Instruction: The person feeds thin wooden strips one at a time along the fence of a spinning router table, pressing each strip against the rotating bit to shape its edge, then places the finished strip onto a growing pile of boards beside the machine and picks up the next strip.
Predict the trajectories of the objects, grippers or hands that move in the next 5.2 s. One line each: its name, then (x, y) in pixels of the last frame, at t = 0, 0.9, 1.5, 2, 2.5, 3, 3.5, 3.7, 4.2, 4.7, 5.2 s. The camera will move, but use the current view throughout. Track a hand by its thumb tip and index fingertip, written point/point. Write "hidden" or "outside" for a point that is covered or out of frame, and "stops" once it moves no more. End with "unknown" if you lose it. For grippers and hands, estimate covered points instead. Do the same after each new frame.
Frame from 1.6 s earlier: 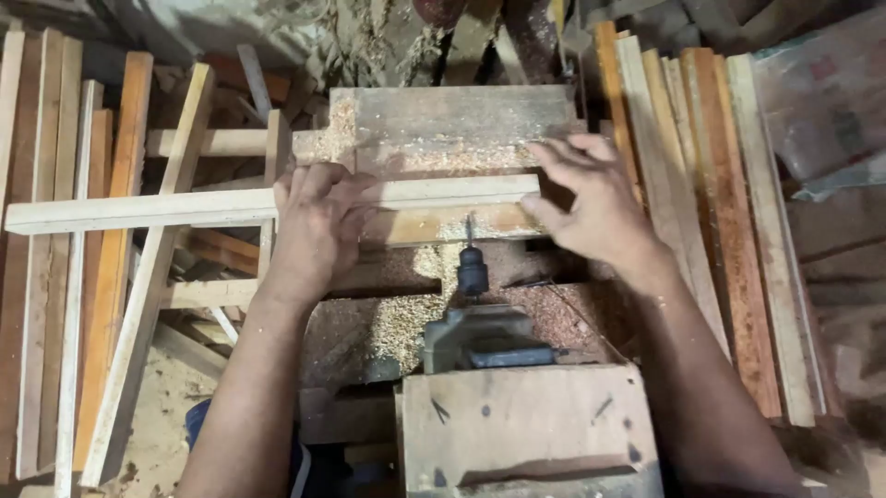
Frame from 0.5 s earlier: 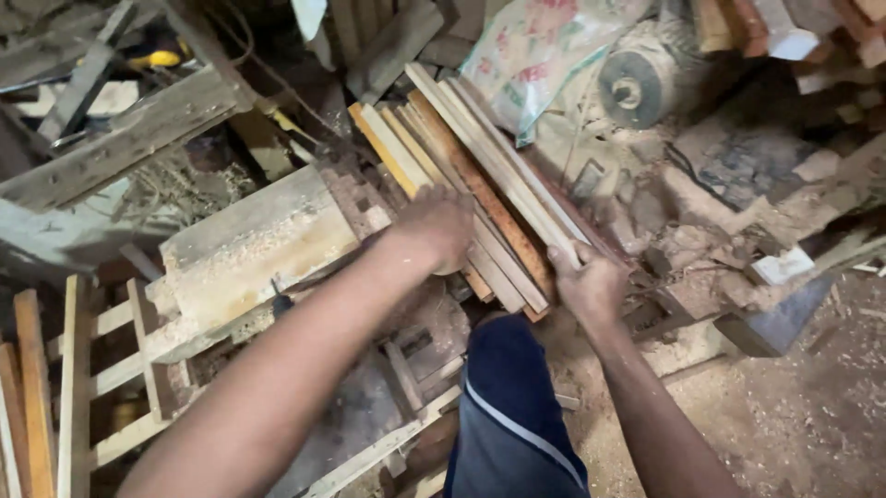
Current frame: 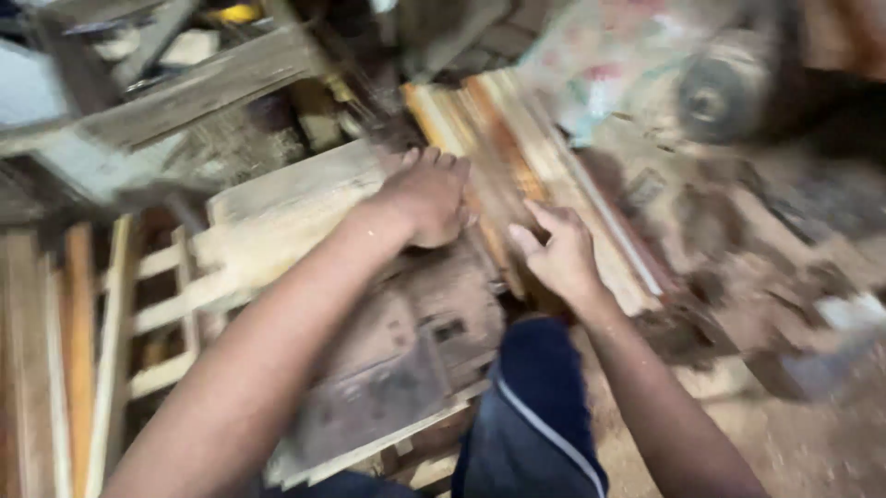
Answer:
yellowish tan wooden strip: (111, 360) (83, 342) (67, 334) (270, 215) (388, 197) (414, 182) (412, 190) (409, 188) (407, 193) (402, 195) (396, 196)
left hand: (472, 210)/(465, 167) (120, 441)/(106, 449) (78, 441)/(47, 440) (176, 306)/(174, 288) (297, 258)/(293, 240) (312, 252)/(311, 235) (308, 257)/(309, 246) (307, 259)/(309, 240) (302, 263)/(300, 240) (304, 263)/(303, 250) (286, 274)/(282, 248)
right hand: (511, 231)/(527, 201) (107, 386)/(86, 369) (95, 391)/(58, 385) (285, 243)/(263, 225) (367, 241)/(346, 213) (372, 230)/(366, 209) (375, 237)/(370, 215) (373, 237)/(367, 217) (356, 237)/(353, 216) (351, 241)/(345, 219) (362, 237)/(359, 212)

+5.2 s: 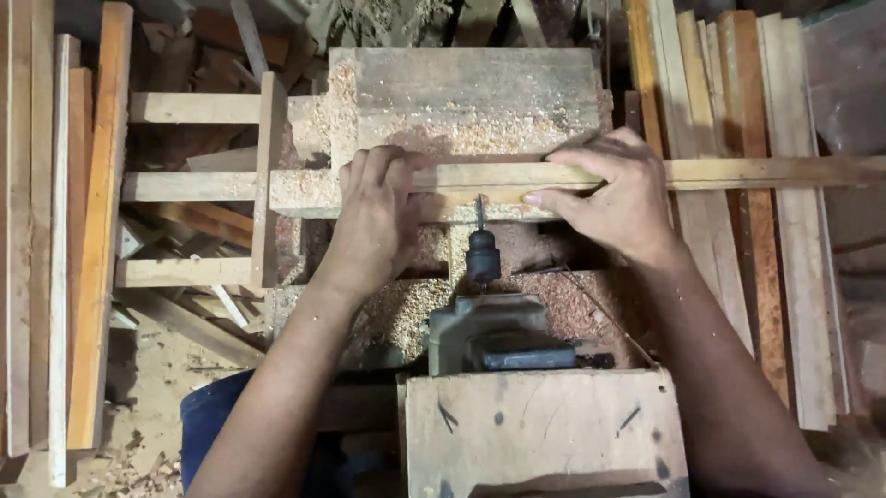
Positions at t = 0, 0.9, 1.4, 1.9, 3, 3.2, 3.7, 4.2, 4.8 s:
yellowish tan wooden strip: (644, 174) (615, 167) (555, 169) (528, 178) (505, 178) (501, 179) (499, 181) (475, 180) (455, 170)
left hand: (411, 213)/(422, 178) (394, 208)/(406, 170) (371, 207)/(382, 171) (436, 205)/(429, 167) (435, 203)/(431, 165) (433, 207)/(426, 169) (424, 209)/(415, 172) (431, 207)/(424, 168) (414, 209)/(410, 166)
right hand: (532, 199)/(550, 165) (540, 192)/(558, 150) (564, 189)/(582, 151) (538, 191)/(553, 161) (516, 195)/(529, 166) (517, 195)/(526, 166) (516, 196)/(532, 158) (532, 196)/(546, 163) (536, 187)/(547, 154)

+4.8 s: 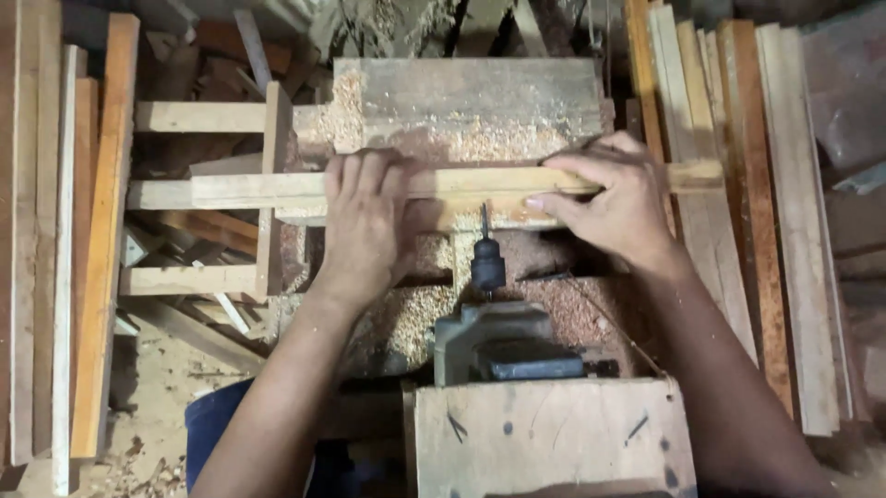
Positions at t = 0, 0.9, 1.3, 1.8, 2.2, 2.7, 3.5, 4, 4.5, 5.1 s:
yellowish tan wooden strip: (458, 184) (434, 186) (425, 195) (408, 187) (397, 193) (391, 207) (271, 198) (276, 207) (251, 201) (252, 210)
left hand: (417, 222)/(415, 180) (406, 220)/(402, 181) (427, 221)/(423, 187) (416, 225)/(402, 186) (432, 219)/(428, 183) (429, 228)/(429, 193) (450, 217)/(436, 189) (452, 216)/(439, 184) (422, 218)/(424, 197) (438, 219)/(435, 192)
right hand: (538, 201)/(549, 169) (543, 204)/(552, 172) (537, 209)/(549, 180) (547, 204)/(559, 175) (535, 210)/(549, 178) (532, 217)/(546, 185) (519, 208)/(521, 176) (520, 212)/(526, 181) (515, 205)/(516, 173) (513, 214)/(515, 186)

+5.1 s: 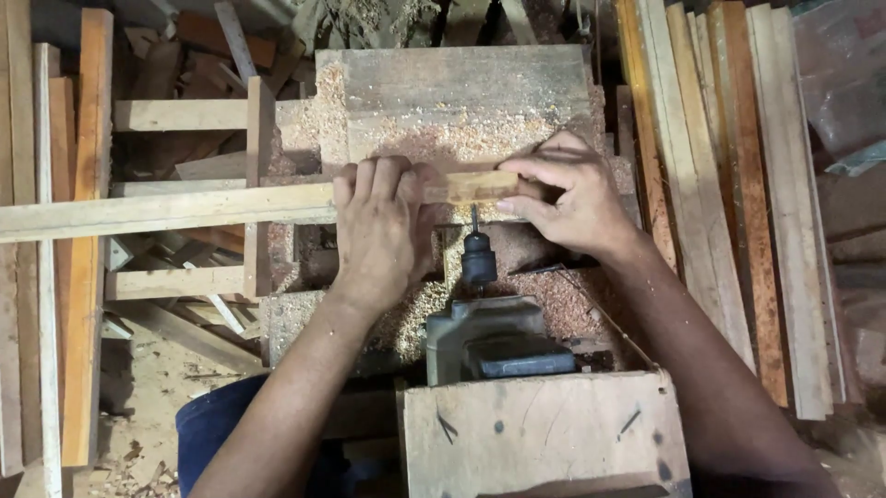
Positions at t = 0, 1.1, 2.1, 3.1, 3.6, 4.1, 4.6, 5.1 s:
yellowish tan wooden strip: (238, 206) (217, 204) (229, 175) (744, 201) stops
orange wooden strip: (86, 245) (86, 245) (86, 245) (86, 245) (86, 245) (105, 222) (176, 227) (482, 143)
left hand: (429, 210)/(425, 183) (430, 211)/(423, 178) (374, 200)/(385, 162) (751, 266)/(735, 218) (292, 244)/(246, 219) (134, 381)/(105, 398) (66, 432)/(30, 409) (271, 228)/(273, 196)
right hand: (505, 203)/(506, 173) (501, 202)/(494, 172) (508, 217)/(519, 143) (733, 284)/(739, 278) (503, 217)/(484, 151) (145, 348)/(112, 323) (61, 409)/(24, 380) (386, 196)/(351, 160)

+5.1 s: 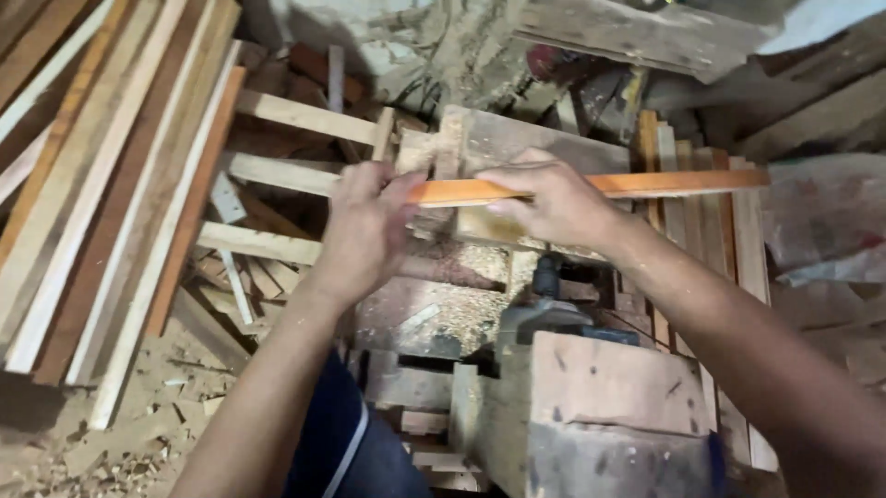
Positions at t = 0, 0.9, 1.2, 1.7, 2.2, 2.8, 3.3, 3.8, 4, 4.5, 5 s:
orange wooden strip: (568, 187) (682, 238) (680, 243) (672, 246) (672, 246) (645, 239) (641, 243) (609, 230) (594, 226) (568, 222) (551, 225)
left hand: (415, 207)/(425, 184) (529, 235)/(537, 218) (530, 236)/(536, 221) (521, 234)/(524, 217) (524, 235)/(520, 221) (494, 236)/(499, 215) (499, 237)/(500, 218) (485, 230)/(493, 208) (468, 228)/(479, 204) (486, 232)/(502, 202) (507, 235)/(515, 207)
right hand: (493, 207)/(476, 176) (578, 242)/(590, 218) (577, 243)/(587, 222) (564, 238)/(575, 217) (565, 242)/(574, 220) (579, 243)/(591, 221) (578, 242)/(588, 220) (590, 242)/(601, 219) (608, 246)/(621, 222) (595, 245)/(609, 220) (582, 243)/(595, 221)

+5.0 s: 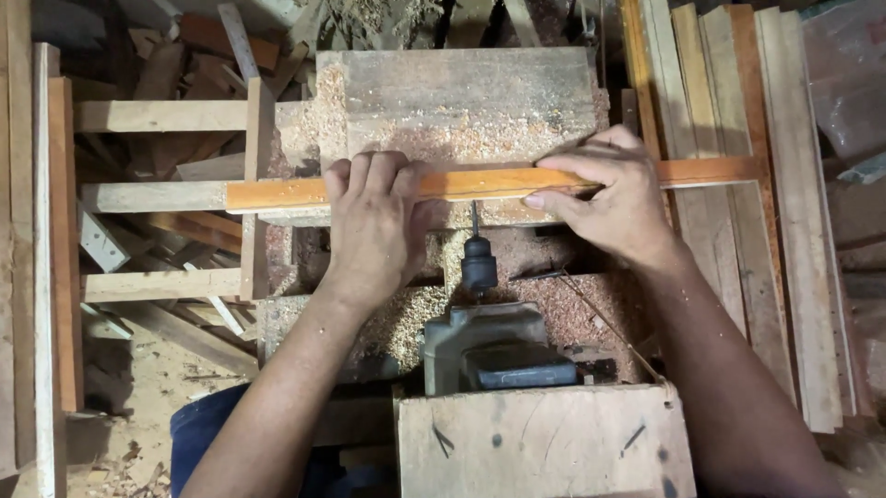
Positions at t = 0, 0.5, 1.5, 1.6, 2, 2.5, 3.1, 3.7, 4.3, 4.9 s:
orange wooden strip: (493, 183) (480, 174) (439, 186) (439, 188) (426, 181) (409, 195) (386, 189) (362, 183) (354, 196) (265, 193)
left hand: (428, 213)/(424, 177) (434, 208)/(428, 173) (406, 213)/(395, 182) (408, 211)/(397, 184) (423, 214)/(421, 180) (427, 216)/(415, 188) (393, 215)/(389, 184) (432, 208)/(418, 175) (425, 212)/(411, 184) (429, 215)/(422, 183)
right hand: (535, 200)/(545, 168) (529, 190)/(535, 164) (537, 201)/(544, 169) (536, 201)/(543, 173) (522, 196)/(532, 167) (510, 208)/(520, 178) (531, 198)/(542, 167) (514, 195)/(522, 166) (507, 209)/(518, 177) (519, 201)/(520, 163)

